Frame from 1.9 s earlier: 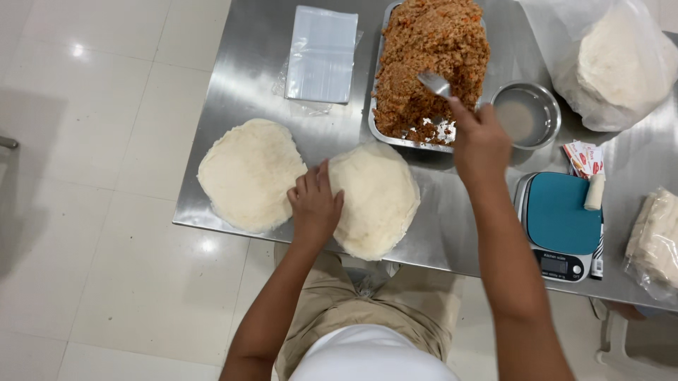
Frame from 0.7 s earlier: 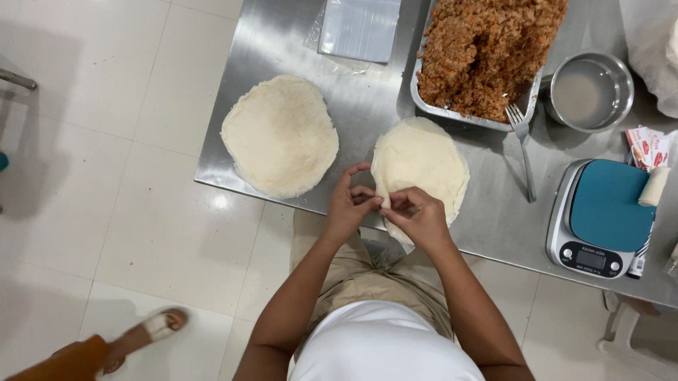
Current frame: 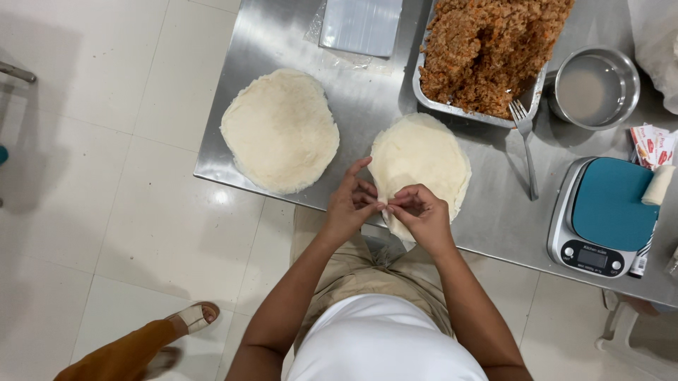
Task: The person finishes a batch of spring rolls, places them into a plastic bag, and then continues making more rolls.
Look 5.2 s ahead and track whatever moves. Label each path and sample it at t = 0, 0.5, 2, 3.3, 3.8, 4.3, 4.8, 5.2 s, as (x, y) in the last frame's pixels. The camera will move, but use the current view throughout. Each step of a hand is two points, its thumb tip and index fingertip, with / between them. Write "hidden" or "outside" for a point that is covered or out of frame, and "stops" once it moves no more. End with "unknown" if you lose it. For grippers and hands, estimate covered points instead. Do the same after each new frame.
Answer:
metal fork: (527, 144) (527, 144) (527, 144) (527, 144) (527, 144) (524, 120) (526, 141) (469, 213)
stack of round wrappers: (421, 175) (422, 176) (422, 190) (336, 113) (316, 98) stops
spring roll wrapper / roll: hidden hidden hidden (466, 190) (452, 189) (454, 186) (448, 183) (451, 178)
left hand: (382, 205)/(365, 158) (384, 206)/(368, 158) (400, 181)/(412, 148) (297, 79)/(286, 77) (441, 191)/(424, 146) (429, 252)/(438, 195) (418, 238)/(428, 220) (435, 233)/(439, 229)
right hand: (388, 209)/(395, 196) (387, 204)/(401, 191) (412, 178)/(423, 173) (492, 206)/(540, 180) (491, 169)/(526, 141) (550, 139)/(533, 123) (547, 156)/(526, 141) (490, 237)/(477, 222)

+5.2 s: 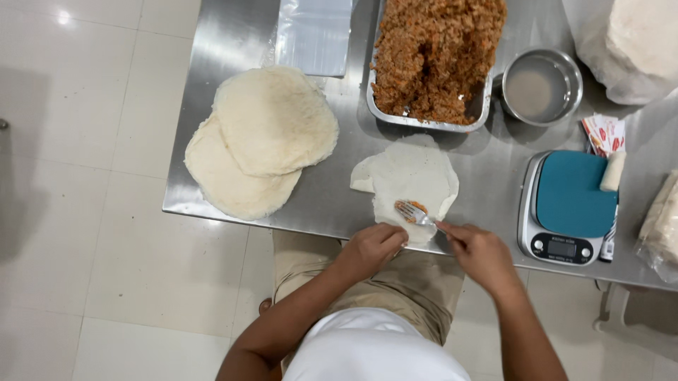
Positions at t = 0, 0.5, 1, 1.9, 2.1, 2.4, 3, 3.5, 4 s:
metal fork: (432, 220) (482, 158) stops
spring roll wrapper / roll: (411, 188) (411, 181) (415, 180) (418, 189) (417, 188) (423, 187) (428, 184) (411, 214) (415, 198)
left hand: (401, 243)/(405, 239) (409, 210)/(407, 197) (400, 191)/(401, 188) (409, 203)/(405, 185) (411, 181)/(401, 167) (427, 204)/(415, 184) (421, 190)/(424, 183) (403, 213)/(408, 205) (412, 206)/(422, 184)
right hand: (457, 241)/(443, 228) (425, 215)/(423, 202) (418, 201)/(427, 190) (423, 206)/(417, 196) (415, 210)/(416, 198) (416, 206)/(419, 201) (519, 123)/(531, 123) (418, 220)/(419, 215) (419, 209)/(420, 198)

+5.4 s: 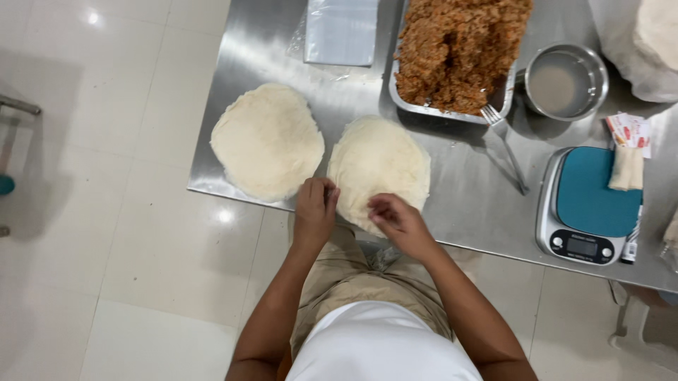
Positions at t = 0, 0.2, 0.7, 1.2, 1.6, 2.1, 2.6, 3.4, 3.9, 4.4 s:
stack of round wrappers: (379, 174) (377, 169) (380, 174) (380, 174) (368, 192) (373, 181) (378, 179) (376, 177) (378, 181) (381, 183)
left hand: (335, 191)/(328, 187) (317, 192)/(313, 181) (332, 188)/(316, 169) (329, 191)/(316, 174) (332, 192)/(335, 160) (365, 181)/(346, 166) (362, 181)/(356, 173) (364, 178)/(359, 158) (360, 161)/(359, 155) (364, 152)/(359, 149)
right hand: (378, 218)/(378, 201) (361, 217)/(359, 201) (336, 192)/(352, 171) (356, 187)/(365, 179) (387, 194)/(368, 179) (392, 207)/(371, 168) (387, 172)/(376, 173) (411, 187)/(387, 156) (419, 186)/(403, 149) (431, 189)/(420, 149)

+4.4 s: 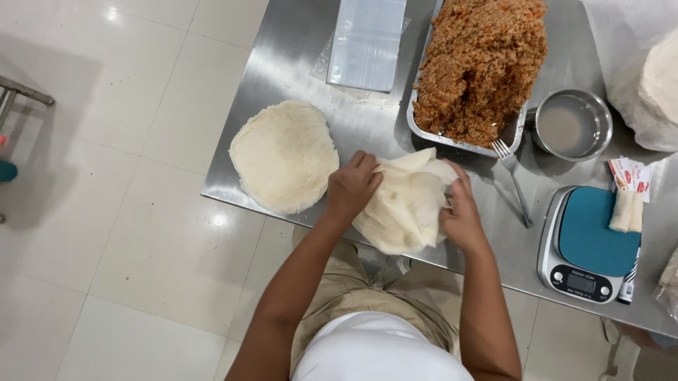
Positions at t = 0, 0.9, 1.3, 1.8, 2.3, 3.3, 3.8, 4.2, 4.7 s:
metal fork: (513, 178) (513, 178) (513, 178) (513, 156) (502, 140) (520, 166) stops
stack of round wrappers: (394, 204) (371, 182) (303, 156) stops
spring roll wrapper / roll: (429, 199) (452, 201) (497, 200) (443, 196) (432, 191) (444, 188) (431, 181) (440, 181) (442, 188)
left hand: (380, 172)/(375, 169) (331, 174)/(340, 153) (377, 164)/(371, 137) (407, 183)/(413, 155) (409, 239)/(407, 242) (431, 201)/(432, 190) (397, 209)/(392, 188) (427, 211)/(431, 203) (422, 203)/(427, 195)
right hand: (443, 214)/(435, 175) (461, 220)/(484, 186) (480, 211)/(497, 194) (524, 178)/(519, 164) (522, 155)/(503, 146) (482, 206)/(488, 187) (450, 202)/(471, 210) (437, 209)/(436, 198) (437, 207)/(437, 201)

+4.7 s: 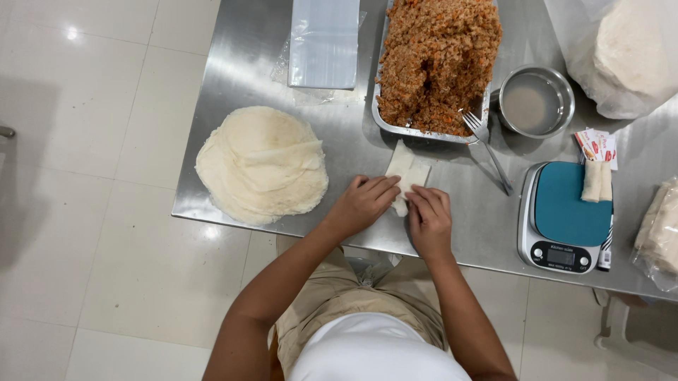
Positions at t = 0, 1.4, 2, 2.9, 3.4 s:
stack of round wrappers: (268, 164) (268, 164) (268, 164) (276, 163) (342, 176)
spring roll wrapper / roll: (406, 183) (408, 192) (403, 176) (587, 171) (578, 178)
left hand: (394, 198)/(399, 189) (393, 207)/(397, 198) (394, 181)/(392, 173) (306, 163)/(302, 166) (333, 201)/(321, 193)
right hand: (410, 200)/(409, 194) (400, 207)/(403, 172) (414, 186)/(411, 182) (583, 192)/(587, 166) (351, 202)/(348, 185)

